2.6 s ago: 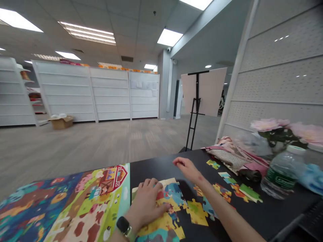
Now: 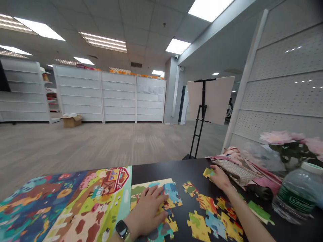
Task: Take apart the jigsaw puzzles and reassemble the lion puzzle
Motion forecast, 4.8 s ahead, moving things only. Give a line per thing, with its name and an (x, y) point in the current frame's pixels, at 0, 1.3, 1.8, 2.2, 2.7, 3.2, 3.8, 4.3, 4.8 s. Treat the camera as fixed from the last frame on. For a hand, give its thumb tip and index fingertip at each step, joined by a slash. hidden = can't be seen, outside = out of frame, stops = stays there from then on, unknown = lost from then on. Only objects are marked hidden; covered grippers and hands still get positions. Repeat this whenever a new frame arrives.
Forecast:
green and yellow crocodile edge piece: (208, 173) (185, 190) outside outside outside outside outside outside outside
light blue and yellow puzzle piece: (216, 225) (216, 225) (216, 225) (216, 225) (216, 225) (216, 225) (216, 225) (229, 228) (209, 237)
left hand: (167, 215)/(171, 198) (168, 215)/(171, 197) (167, 215)/(169, 198) (167, 214)/(168, 197) (167, 215)/(169, 197) (167, 214)/(169, 198) (169, 219)/(170, 197) outside/(169, 196) outside/(169, 197)
right hand: (209, 175)/(207, 166) (188, 186)/(182, 178) (181, 235)/(173, 222) outside/(167, 239) outside/(179, 241) unknown

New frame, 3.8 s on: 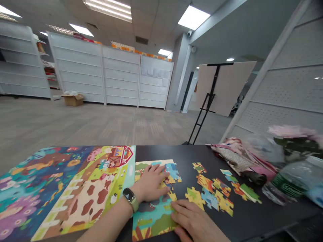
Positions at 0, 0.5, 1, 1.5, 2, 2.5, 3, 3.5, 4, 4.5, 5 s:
yellow puzzle piece with green marking: (195, 198) (195, 198) (195, 198) (195, 198) (195, 198) (195, 198) (195, 198) (195, 198) (195, 198) (195, 198) (206, 188)
orange lion mane puzzle piece: (239, 190) (239, 190) (239, 190) (239, 190) (223, 178) (207, 182) (197, 194) (188, 207) (187, 209) (188, 211) (204, 205)
light blue and yellow puzzle piece: (210, 199) (227, 204) (225, 210) stops
yellow puzzle piece with orange markings: (225, 203) (224, 204) (223, 206) (228, 202) (233, 197) stops
left hand: (170, 192)/(171, 175) (173, 212)/(171, 174) (173, 212)/(171, 174) (173, 212)/(171, 174) (171, 210)/(171, 174) stops
right hand: (178, 230)/(167, 221) (230, 216)/(229, 196) (227, 218)/(220, 201) (219, 194)/(213, 182) (215, 178)/(215, 174) (207, 183)/(205, 173) (197, 193)/(195, 180) (188, 206)/(187, 197) (185, 214)/(179, 205) (193, 226)/(183, 208) (212, 196)/(201, 182)

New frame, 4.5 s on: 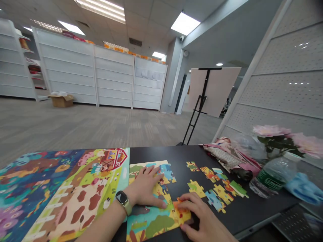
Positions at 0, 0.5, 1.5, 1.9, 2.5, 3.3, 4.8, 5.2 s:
yellow puzzle piece with green marking: (196, 189) (199, 187) (182, 211) stops
orange lion mane puzzle piece: (183, 210) (197, 203) (197, 203) (200, 204) (188, 189) (172, 190) (193, 185) (193, 185)
left hand: (167, 211)/(166, 175) (167, 210)/(165, 175) (177, 219)/(175, 180) (177, 214)/(185, 211) (180, 219)/(176, 207) (159, 182)/(163, 180) stops
right hand: (187, 225)/(177, 207) (205, 194)/(195, 181) (193, 209)/(183, 196) (206, 215)/(199, 202) (194, 198)/(187, 189) (180, 198)/(176, 194) (214, 180)/(206, 170) (216, 184)/(206, 172)

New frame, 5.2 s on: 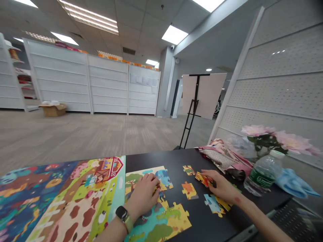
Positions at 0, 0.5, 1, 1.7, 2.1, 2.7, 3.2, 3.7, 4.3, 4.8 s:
yellow puzzle piece with red leaves: (203, 179) (200, 183) (197, 213) (196, 210) (192, 210) (192, 213) stops
orange and multicolored lion puzzle piece: (206, 183) (206, 183) (206, 183) (206, 183) (206, 183) (206, 183) (207, 181) (210, 180) (197, 189) (194, 193)
left hand: (158, 188)/(160, 187) (158, 189)/(159, 187) (158, 189)/(159, 188) (158, 188)/(159, 187) (158, 188)/(159, 187) (158, 188)/(160, 187) (161, 195)/(160, 189) stops
right hand: (211, 186)/(201, 174) (208, 191)/(196, 177) (201, 222)/(194, 202) (201, 220)/(192, 207) (195, 221)/(189, 212) (206, 200)/(198, 194) (212, 186)/(207, 174) (204, 178)/(204, 177) (195, 184)/(193, 176) (204, 185)/(199, 181)

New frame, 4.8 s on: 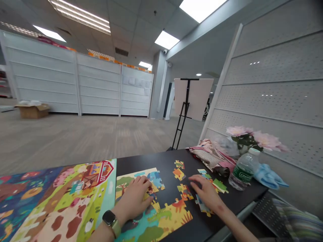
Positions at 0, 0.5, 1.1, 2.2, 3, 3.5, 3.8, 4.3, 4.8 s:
orange lion mane puzzle piece: (179, 174) (179, 174) (179, 174) (179, 174) (179, 174) (181, 173) (193, 186) (194, 206) (197, 202)
orange and multicolored lion puzzle piece: (185, 192) (185, 192) (185, 192) (184, 190) (181, 189) stops
left hand: (152, 197)/(153, 191) (152, 197)/(153, 191) (153, 198)/(152, 192) (181, 217)/(181, 205) (179, 206)/(174, 206) (178, 208)/(176, 203) (178, 214)/(179, 203) stops
right hand: (194, 184)/(190, 180) (209, 187)/(204, 181) (208, 185)/(209, 180) (191, 199)/(182, 190) (188, 195)/(180, 187) (182, 178)/(181, 170) (193, 184)/(187, 177) (192, 207)/(187, 202) (193, 195)/(191, 194)

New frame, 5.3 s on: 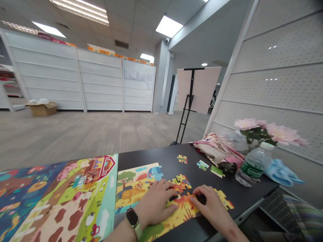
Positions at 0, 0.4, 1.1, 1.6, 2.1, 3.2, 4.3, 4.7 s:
left hand: (177, 209)/(179, 199) (178, 210)/(181, 199) (176, 209)/(179, 189) (176, 196)/(177, 188) (176, 195)/(180, 192) (178, 197)/(181, 200) (195, 219)/(194, 198) (194, 211)/(191, 199)
right hand: (191, 195)/(193, 196) (191, 194)/(191, 197) (187, 183)/(184, 174) (188, 178)/(185, 175) (187, 178)/(185, 178) (188, 186)/(184, 184) (191, 187)/(186, 181) (223, 181)/(215, 174)

